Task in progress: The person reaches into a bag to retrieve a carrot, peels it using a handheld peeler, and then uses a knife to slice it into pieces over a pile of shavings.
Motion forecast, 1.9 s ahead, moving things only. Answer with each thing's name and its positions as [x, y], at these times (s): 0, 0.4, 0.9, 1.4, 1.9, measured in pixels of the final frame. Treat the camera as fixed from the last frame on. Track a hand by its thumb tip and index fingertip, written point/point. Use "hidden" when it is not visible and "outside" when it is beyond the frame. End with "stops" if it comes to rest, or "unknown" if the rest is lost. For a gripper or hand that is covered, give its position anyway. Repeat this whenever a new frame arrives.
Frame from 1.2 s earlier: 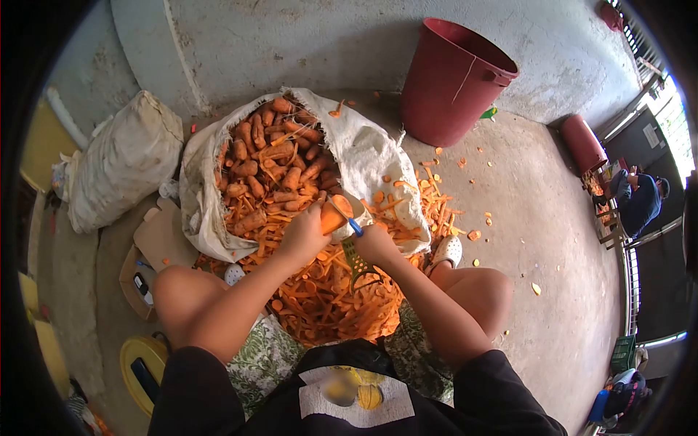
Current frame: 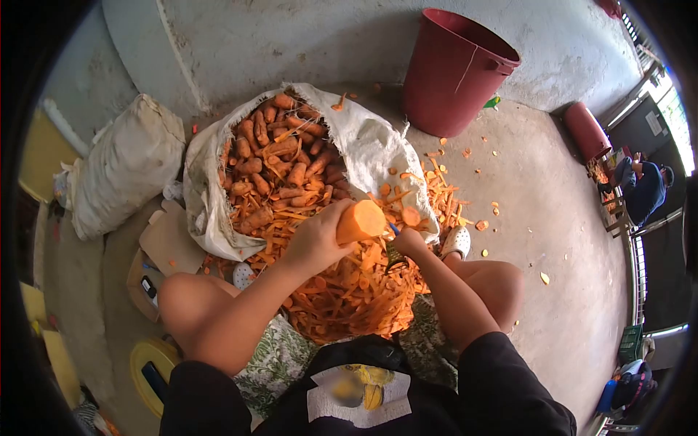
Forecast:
peeled carrot: [359, 222] [343, 243] [355, 271] outside hidden
blue-handled knife: [394, 230] [390, 230] [378, 256] [542, 30] [440, 164]
green handheld peeler: [396, 256] [361, 262] [384, 282] [536, 59] [428, 194]
left hand: [354, 241]/[351, 202] [336, 260]/[344, 226] [350, 268]/[347, 244] [325, 256]/[324, 228] [315, 261]/[313, 245]
right hand: [394, 242]/[401, 245] [370, 232]/[363, 239] [367, 266]/[367, 267] [532, 31]/[528, 33] [425, 170]/[428, 179]

